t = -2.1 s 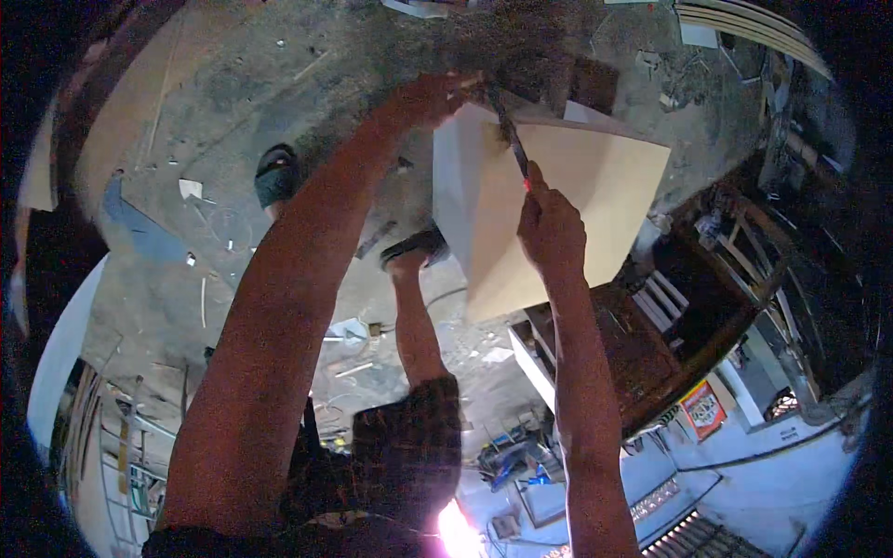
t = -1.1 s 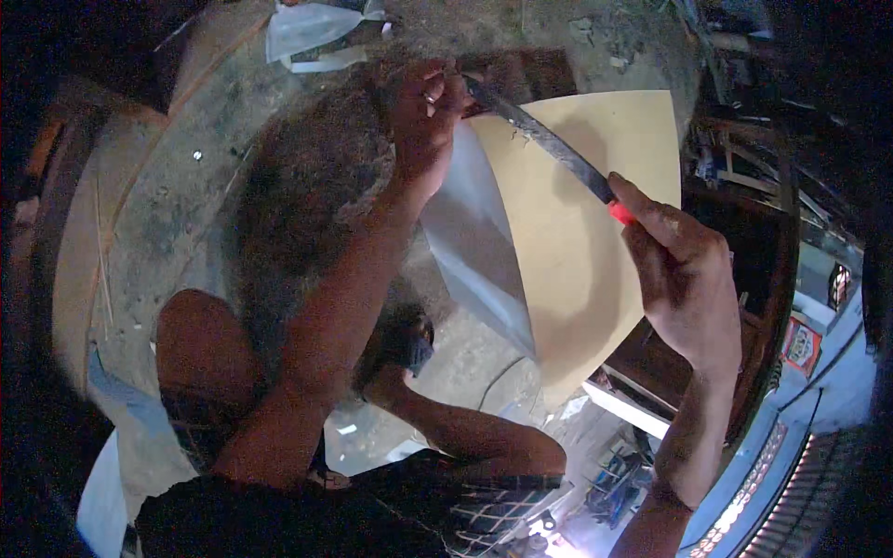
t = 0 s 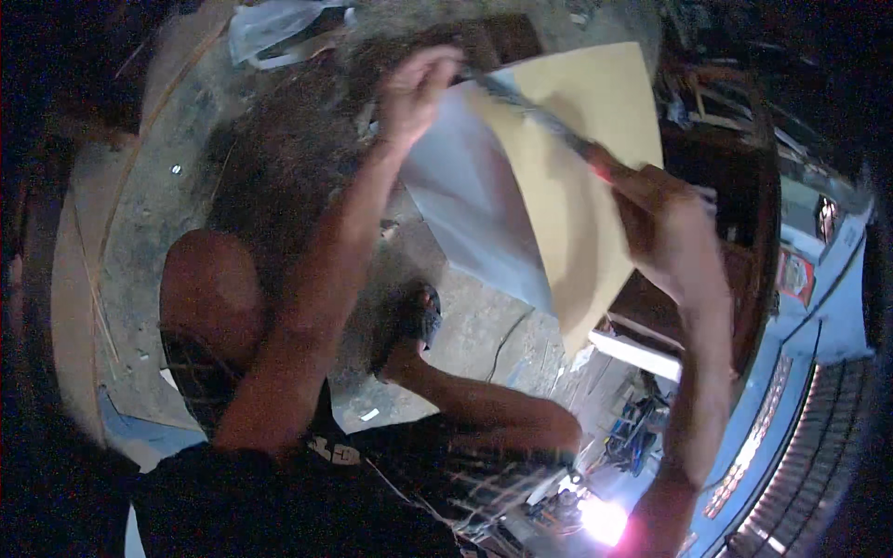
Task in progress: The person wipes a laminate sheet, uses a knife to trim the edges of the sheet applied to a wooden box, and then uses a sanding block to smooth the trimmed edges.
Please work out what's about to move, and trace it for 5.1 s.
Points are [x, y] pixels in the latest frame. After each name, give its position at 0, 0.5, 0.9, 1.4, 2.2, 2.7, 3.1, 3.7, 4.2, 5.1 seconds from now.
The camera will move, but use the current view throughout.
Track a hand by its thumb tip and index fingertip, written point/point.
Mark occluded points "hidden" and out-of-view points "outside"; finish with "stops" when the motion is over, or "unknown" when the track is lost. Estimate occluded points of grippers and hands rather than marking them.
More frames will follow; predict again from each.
long knife with red handle: [551, 126] [567, 129] [585, 150] [552, 174] [577, 214] [527, 217] [548, 235] [594, 270] [562, 272] [592, 403]
white wooden box with cream laminate: [551, 195] [551, 195] [551, 195] [551, 195] [551, 195] [551, 195] [551, 195] [551, 195] [551, 195] [549, 146]
left hand: [455, 78]/[459, 68] [467, 83]/[470, 71] [474, 87]/[473, 76] [459, 117]/[460, 109] [481, 146]/[478, 135] [466, 158]/[465, 153] [482, 171]/[482, 165] [511, 194]/[514, 189] [495, 207]/[499, 201] [480, 7]/outside
right hand: [623, 201]/[595, 157] [639, 210]/[618, 170] [644, 223]/[628, 193] [621, 243]/[605, 214] [625, 276]/[617, 250] [591, 282]/[581, 260] [593, 300]/[591, 283] [627, 328]/[623, 315] [601, 333]/[600, 320] [564, 444]/[578, 431]

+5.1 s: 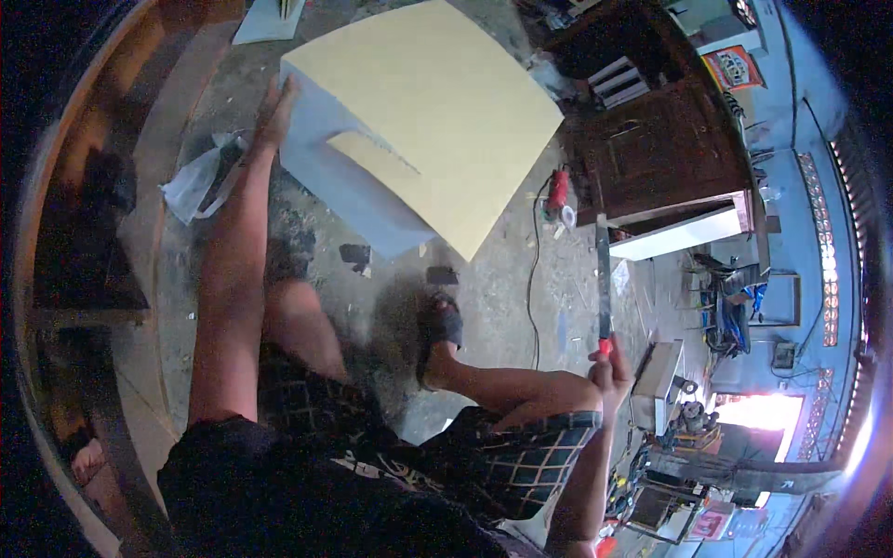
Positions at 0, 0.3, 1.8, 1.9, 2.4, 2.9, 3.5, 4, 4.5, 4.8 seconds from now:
long knife with red handle: [604, 296] [548, 186] [410, 184] [421, 177] [438, 179] [470, 193] [472, 211] [470, 221] [405, 119] [399, 173]
left hand: [288, 76]/[284, 68] [327, 127]/[297, 106] [360, 165]/[353, 163] [364, 163]/[355, 162] [367, 166]/[363, 168] [394, 173]/[386, 173] [411, 188]/[402, 188] [364, 165]/[357, 158] [375, 185]/[357, 176] [343, 205]/[334, 195]
right hand: [603, 349]/[610, 329] [590, 256]/[585, 232] [487, 207]/[461, 187] [491, 209]/[464, 189] [510, 216]/[482, 190] [545, 232]/[517, 206] [549, 252]/[522, 229] [562, 249]/[540, 233] [465, 109]/[463, 105] [482, 121]/[464, 121]

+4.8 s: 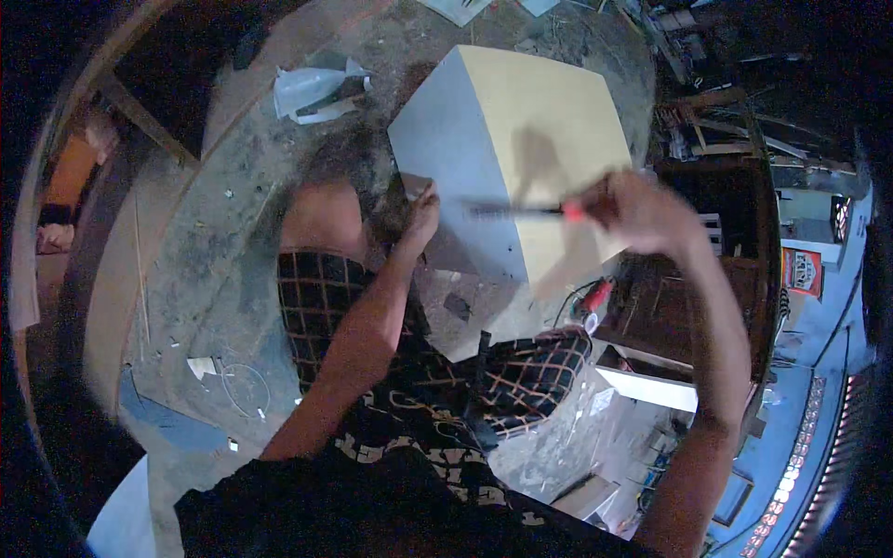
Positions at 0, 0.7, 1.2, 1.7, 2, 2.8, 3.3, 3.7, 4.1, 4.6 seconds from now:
long knife with red handle: [527, 212] [678, 299] [639, 288] [639, 314] [613, 359] [530, 510] [376, 384] [451, 465] [683, 380] [680, 289]
white wooden box with cream laminate: [516, 153] [593, 203] [622, 228] [598, 197] [583, 201] [583, 201] [583, 201] [583, 201] [583, 201] [603, 200]
left hand: [459, 204]/[457, 192] [538, 195]/[510, 153] [534, 240]/[520, 191] [532, 72]/[515, 49] [491, 83]/[475, 63] [406, 16]/[388, 22] [657, 47]/[647, 46] [745, 112]/[737, 112] [746, 232]/[738, 235] [649, 240]/[642, 241]
right hand: [610, 220]/[597, 211] [642, 311]/[638, 309] [609, 283]/[609, 282] [603, 320]/[605, 318] [592, 375]/[589, 367] [517, 520]/[490, 527] [356, 392]/[322, 387] [433, 459]/[418, 442] [681, 413]/[665, 410] [695, 304]/[685, 308]

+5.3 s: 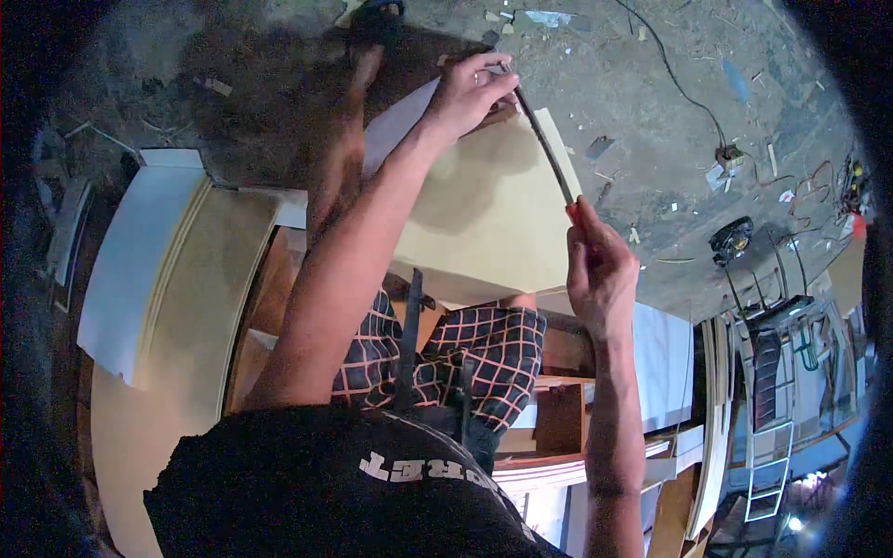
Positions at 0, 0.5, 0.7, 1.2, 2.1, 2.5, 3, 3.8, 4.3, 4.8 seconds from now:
long knife with red handle: [550, 153] [553, 159] [550, 157] [543, 148] [525, 128] [518, 146] [509, 117] [518, 158] [520, 169] [533, 177]
left hand: [516, 80]/[512, 63] [518, 82]/[512, 66] [523, 85]/[517, 67] [514, 76]/[508, 66] [501, 72]/[494, 61] [492, 70]/[488, 61] [493, 62]/[485, 56] [495, 82]/[488, 75] [500, 97]/[490, 87] [511, 108]/[498, 97]
right hand: [581, 237]/[582, 202] [575, 233]/[576, 203] [575, 233]/[576, 204] [573, 218]/[575, 192] [549, 200]/[551, 174] [535, 242]/[545, 198] [542, 178]/[540, 164] [541, 254]/[545, 215] [537, 264]/[547, 229] [543, 260]/[550, 230]

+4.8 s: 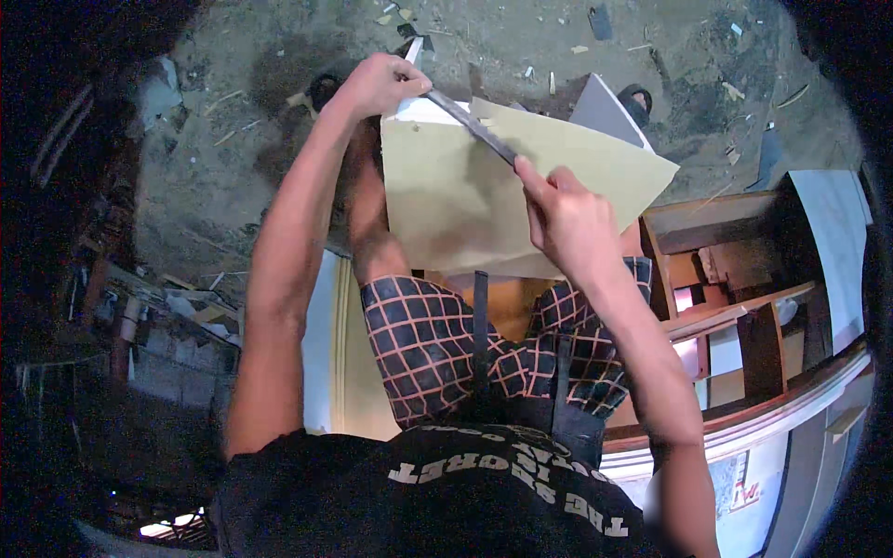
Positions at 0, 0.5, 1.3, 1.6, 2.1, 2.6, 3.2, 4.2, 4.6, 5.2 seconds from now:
long knife with red handle: [481, 133] [481, 132] [521, 152] [518, 172] [537, 171] [536, 148] [568, 163] [616, 181] [622, 164] [624, 163]
left hand: [425, 93]/[417, 92] [430, 96]/[418, 92] [452, 110]/[440, 106] [447, 121]/[431, 115] [454, 121]/[441, 115] [474, 111]/[452, 108] [503, 111]/[483, 107] [551, 133]/[533, 131] [565, 122]/[542, 122] [574, 124]/[558, 119]
right hand: [535, 206]/[519, 173] [547, 195]/[531, 164] [588, 219]/[574, 189] [593, 235]/[579, 206] [607, 235]/[594, 205] [611, 203]/[597, 177] [629, 212]/[619, 191] [667, 234]/[660, 212] [672, 219]/[666, 201] [672, 213]/[666, 196]

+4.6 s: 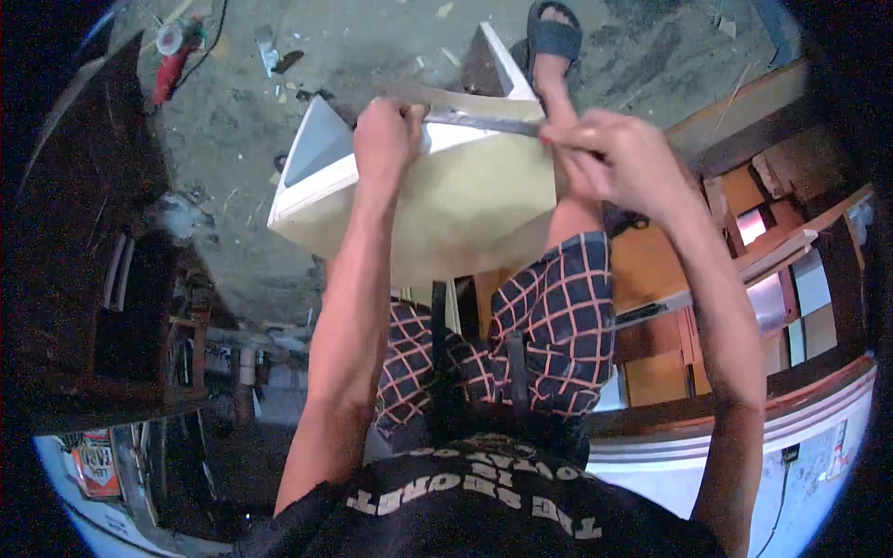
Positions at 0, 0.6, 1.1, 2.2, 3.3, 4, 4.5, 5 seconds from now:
long knife with red handle: [491, 124] [505, 117] [664, 112] [560, 93] [811, 103] hidden hidden hidden
white wooden box with cream laminate: [433, 198] [433, 198] [422, 198] [421, 202] hidden [318, 370] stops
left hand: [421, 114]/[406, 126] [437, 106]/[428, 108] [459, 188]/[437, 148] [445, 165]/[434, 132] [244, 209]/[234, 148] [104, 116]/[122, 112] [177, 181]/[199, 171] [279, 104]/[294, 84]
right hand: [579, 162]/[556, 143] [590, 149]/[569, 131] [678, 157]/[673, 134] [619, 152]/[617, 136] [779, 110]/[768, 115] unknown

